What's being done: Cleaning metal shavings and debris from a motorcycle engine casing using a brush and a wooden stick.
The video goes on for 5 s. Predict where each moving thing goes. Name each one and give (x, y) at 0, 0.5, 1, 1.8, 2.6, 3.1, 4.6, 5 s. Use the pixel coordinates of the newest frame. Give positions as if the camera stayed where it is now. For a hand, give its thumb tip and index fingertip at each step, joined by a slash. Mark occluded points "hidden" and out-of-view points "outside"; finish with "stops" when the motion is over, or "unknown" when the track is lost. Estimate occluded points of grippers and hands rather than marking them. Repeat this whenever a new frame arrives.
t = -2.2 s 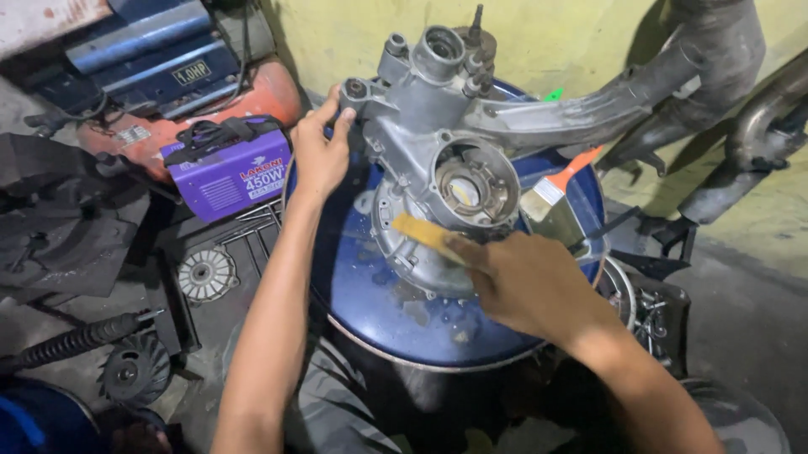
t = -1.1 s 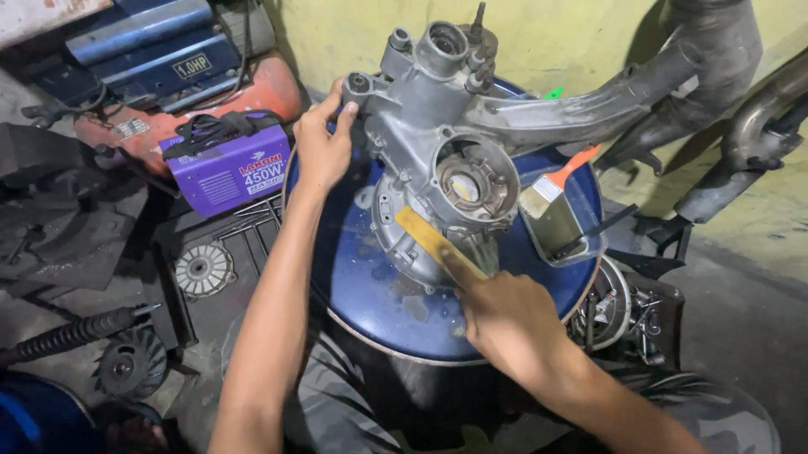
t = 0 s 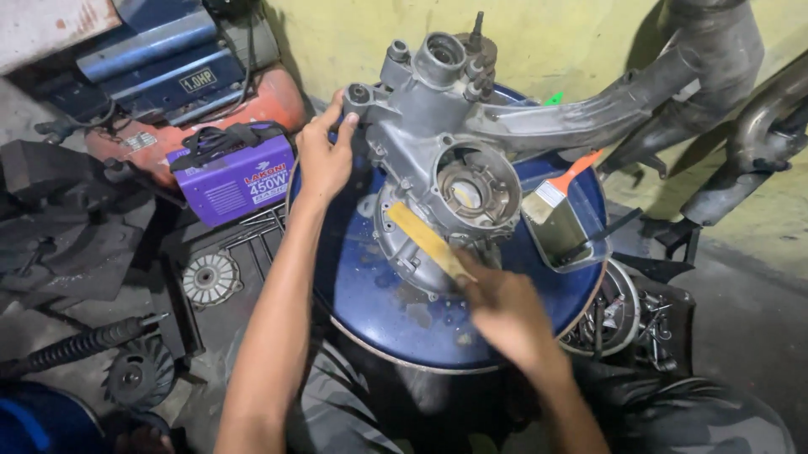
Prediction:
wooden-handled wire brush: (432, 245) (422, 241) (431, 250) (468, 127) (464, 130) (493, 106) (527, 123) (477, 112)
left hand: (351, 116)/(344, 89) (380, 225)/(376, 212) (386, 227)/(381, 214) (387, 223)/(382, 216) (393, 224)/(385, 215) stops
right hand: (456, 286)/(443, 257) (440, 273)/(435, 245) (451, 287)/(448, 263) (520, 129)/(512, 116) (503, 135)/(498, 127) (542, 112)/(541, 104) (570, 131)/(570, 122) (522, 123)/(522, 112)

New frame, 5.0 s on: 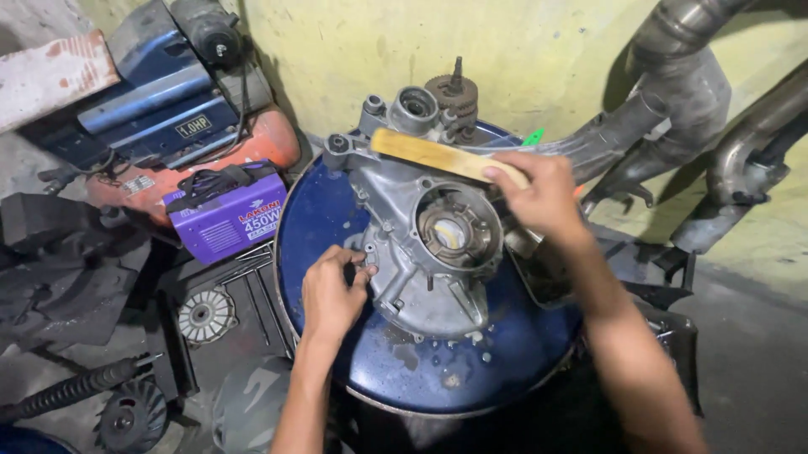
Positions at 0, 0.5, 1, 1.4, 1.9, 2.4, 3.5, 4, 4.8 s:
wooden-handled wire brush: (447, 159) (434, 157) (450, 161) (471, 161) (483, 165) (478, 175) (440, 187) (474, 182) (483, 182)
left hand: (370, 272)/(361, 261) (370, 273)/(361, 259) (370, 274)/(359, 258) (380, 267)/(369, 255) (383, 262)/(372, 248) (376, 258)/(365, 263) (381, 272)/(365, 261) stops
right hand: (491, 169)/(489, 158) (479, 168)/(476, 162) (491, 175)/(493, 169) (518, 174)/(520, 168) (531, 182)/(535, 182) (519, 190)/(527, 185) (481, 201)/(486, 202) (515, 192)/(522, 195) (521, 197)/(534, 197)

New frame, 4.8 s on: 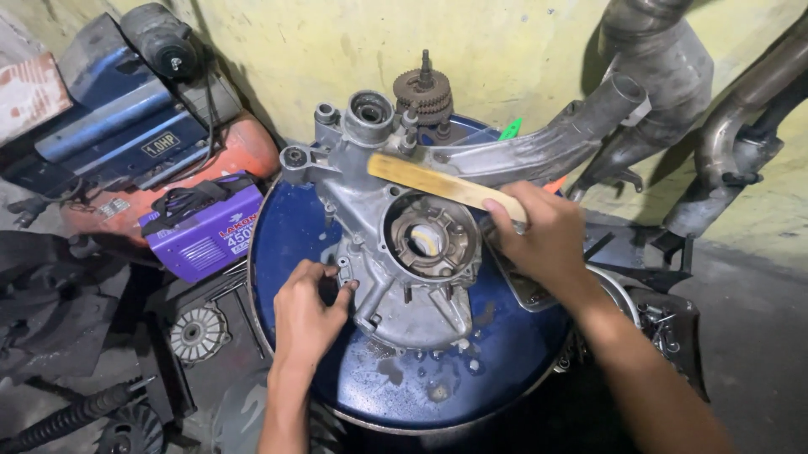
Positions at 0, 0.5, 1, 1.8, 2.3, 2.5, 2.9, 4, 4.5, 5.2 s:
wooden-handled wire brush: (444, 187) (593, 242) (579, 255) (446, 193) (435, 177) (397, 170) (435, 161) (431, 209) (436, 235) (460, 255)
left hand: (353, 288)/(335, 276) (352, 284)/(335, 276) (352, 285)/(334, 276) (352, 287)/(336, 275) (351, 287)/(334, 274) (349, 288)/(333, 275) (350, 288)/(335, 274) (352, 292)/(330, 275) (351, 290)/(330, 269) (374, 292)/(357, 282)
right hand: (486, 200)/(500, 198) (630, 235)/(661, 238) (606, 247)/(634, 246) (481, 201)/(497, 208) (470, 192)/(486, 194) (439, 192)/(450, 193) (470, 182)/(483, 184) (466, 217)/(475, 213) (476, 258)/(468, 226) (507, 286)/(507, 250)

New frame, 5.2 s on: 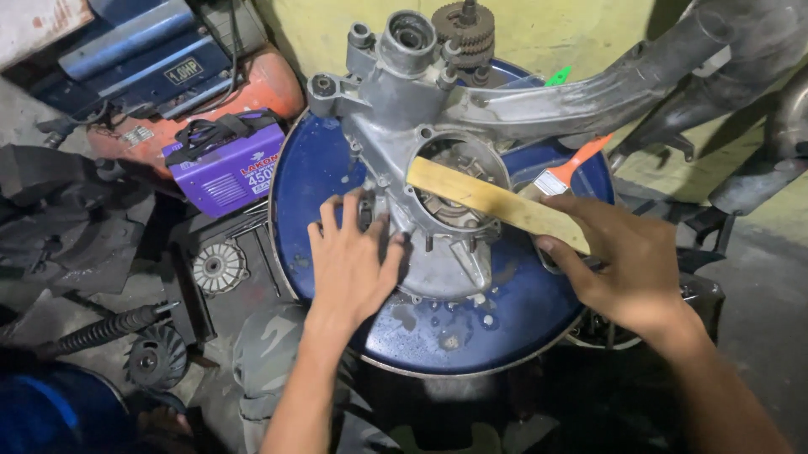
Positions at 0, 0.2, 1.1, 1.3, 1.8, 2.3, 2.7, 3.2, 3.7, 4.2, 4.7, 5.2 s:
wooden-handled wire brush: (496, 203) (487, 211) (483, 241) (466, 255) (440, 272) (445, 265) (440, 283) (458, 285) (456, 331) (449, 318) (437, 311) (426, 308)
left hand: (400, 236)/(382, 224) (402, 240)/(385, 222) (427, 284)/(413, 260) (411, 276)/(408, 265) (383, 275)/(375, 260) (378, 270)/(379, 263) (385, 282)/(372, 265) (392, 286)/(368, 266) (404, 284)/(373, 253) (402, 268)/(371, 244) (403, 271)/(374, 251) (394, 269)/(368, 253)
right hand: (543, 240)/(549, 202) (534, 244)/(538, 205) (521, 280)/(519, 242) (510, 297)/(495, 263) (480, 324)/(460, 280) (484, 317)/(466, 278) (492, 330)/(463, 294) (509, 326)/(478, 301) (480, 387)/(470, 347) (467, 385)/(455, 334) (450, 369)/(437, 323) (437, 360)/(433, 310)

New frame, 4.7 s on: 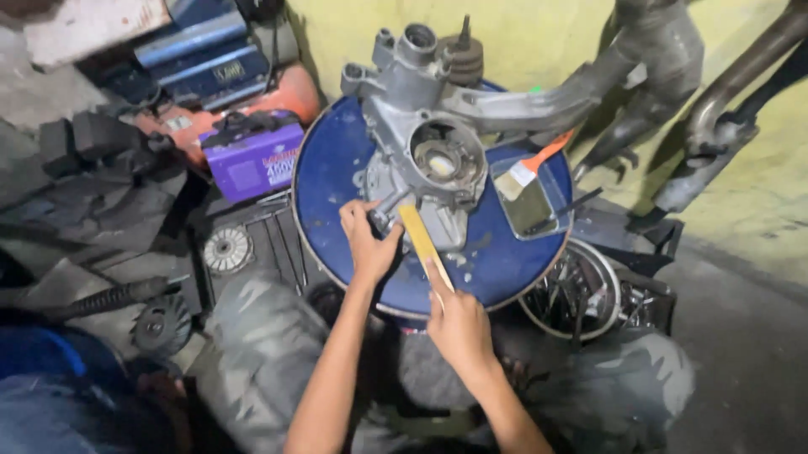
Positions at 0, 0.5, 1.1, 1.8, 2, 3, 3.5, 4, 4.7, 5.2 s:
wooden-handled wire brush: (425, 252) (417, 246) (423, 249) (427, 236) (428, 241) (409, 224) (423, 218) stops
left hand: (399, 228)/(377, 209) (393, 223)/(373, 210) (391, 222)/(372, 214) (384, 217)/(370, 206) (382, 219)/(373, 203) (369, 210)/(370, 208) (358, 223)/(371, 218) (364, 245)/(374, 221) (378, 215)/(373, 214) (372, 211)/(372, 214)
right hand: (434, 298)/(425, 263) (424, 286)/(423, 249) (434, 295)/(428, 255) (445, 274)/(434, 239) (452, 282)/(437, 240) (426, 260)/(410, 238) (444, 252)/(431, 229) stops

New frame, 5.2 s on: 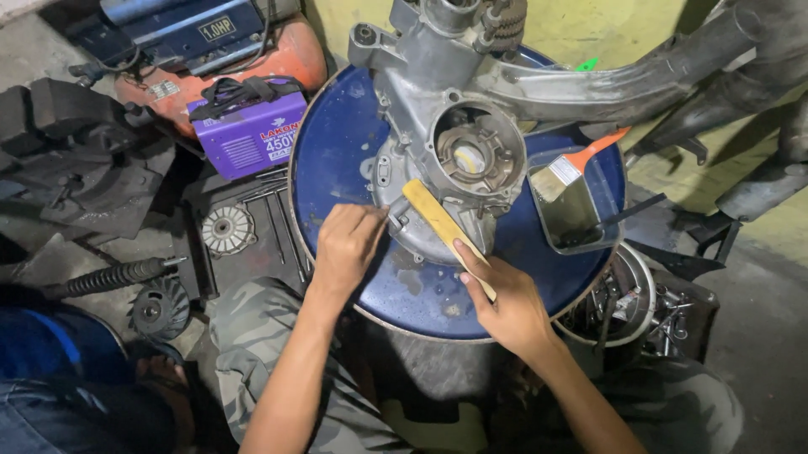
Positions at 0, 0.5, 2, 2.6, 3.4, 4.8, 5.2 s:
wooden-handled wire brush: (448, 232) (448, 232) (448, 231) (443, 240) (409, 254) (596, 238) (566, 251)
left hand: (386, 216)/(386, 219) (376, 227)/(385, 220) (382, 246)/(389, 225) (388, 215)/(385, 213) (340, 209)/(361, 203) (383, 209)/(378, 219) (360, 217)/(381, 211)
right hand: (464, 276)/(451, 246) (465, 276)/(454, 246) (465, 277)/(452, 242) (464, 282)/(449, 250) (452, 300)/(426, 265) (620, 265)/(624, 246) (595, 309)/(605, 261)

